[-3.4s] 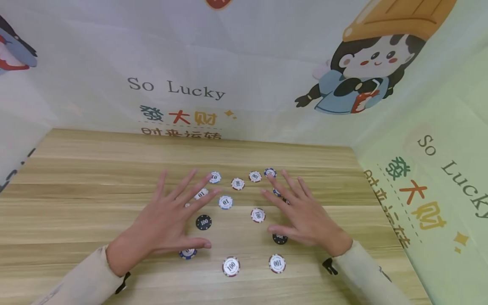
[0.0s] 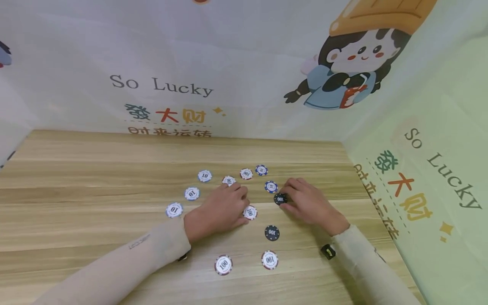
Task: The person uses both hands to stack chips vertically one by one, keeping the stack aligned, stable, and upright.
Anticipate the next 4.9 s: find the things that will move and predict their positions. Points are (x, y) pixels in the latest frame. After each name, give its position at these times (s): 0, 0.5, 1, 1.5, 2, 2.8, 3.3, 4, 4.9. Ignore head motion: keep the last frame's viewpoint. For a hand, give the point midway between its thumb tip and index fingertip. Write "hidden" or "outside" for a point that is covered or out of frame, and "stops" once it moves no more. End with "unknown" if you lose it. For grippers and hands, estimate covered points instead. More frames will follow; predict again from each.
black 100 poker chip: (281, 199) (279, 202) (270, 205) (257, 209) (253, 210) stops
right hand: (273, 196) (272, 199) (263, 202) (252, 205) (247, 207) (245, 207) (248, 207) (250, 207) (266, 186)

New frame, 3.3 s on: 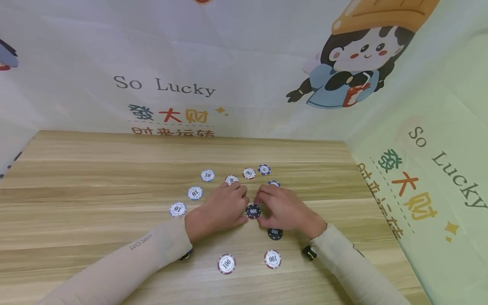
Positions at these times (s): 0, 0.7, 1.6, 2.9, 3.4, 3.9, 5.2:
dark blue and white poker chip: (274, 184) (274, 184) (274, 186) (272, 192) (272, 196) (268, 200) (256, 209)
right hand: (251, 207) (253, 206) (268, 185) (266, 191) (266, 195) (260, 198) (250, 205)

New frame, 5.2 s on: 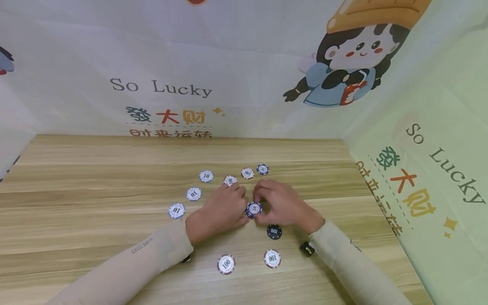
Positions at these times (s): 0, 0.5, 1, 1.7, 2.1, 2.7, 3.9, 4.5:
black 100 poker chip: (274, 231) (274, 231) (274, 231) (274, 231) (274, 231) (274, 230) (271, 225) (264, 217)
right hand: (249, 205) (249, 205) (248, 206) (256, 208) (263, 215) (267, 225) (264, 221) (257, 213)

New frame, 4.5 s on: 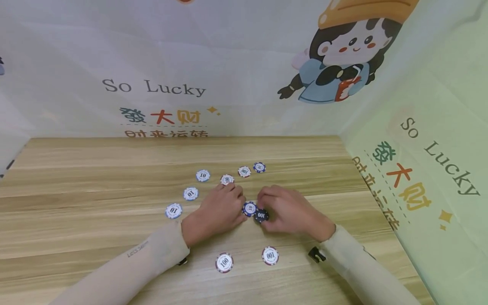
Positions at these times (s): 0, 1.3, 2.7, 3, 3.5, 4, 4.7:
black 100 poker chip: (261, 215) (251, 208) stops
right hand: (254, 211) (245, 204) (248, 208) (252, 214) (257, 230) (260, 246) (261, 248)

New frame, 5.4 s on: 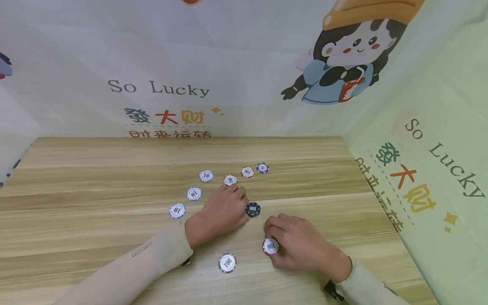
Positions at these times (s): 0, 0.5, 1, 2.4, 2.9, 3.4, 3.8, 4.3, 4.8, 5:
red and white 100 poker chip: (271, 246) (266, 235) (267, 225) (254, 207) stops
left hand: (241, 205) (241, 205) (241, 205) (242, 205) (241, 205) (241, 205) (241, 205) (236, 203) (218, 195) (215, 196)
right hand: (262, 240) (258, 231) (258, 221) (247, 205) (247, 205) (254, 204) stops

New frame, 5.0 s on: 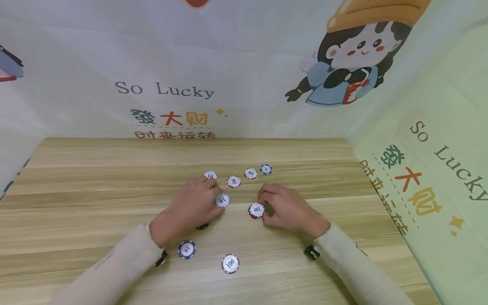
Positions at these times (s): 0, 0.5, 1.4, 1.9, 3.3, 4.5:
light blue and white 10 poker chip: (223, 201) (222, 201) (221, 204) (220, 207) (238, 208) (257, 209)
left hand: (218, 196) (218, 196) (217, 195) (216, 198) (231, 204) (250, 204)

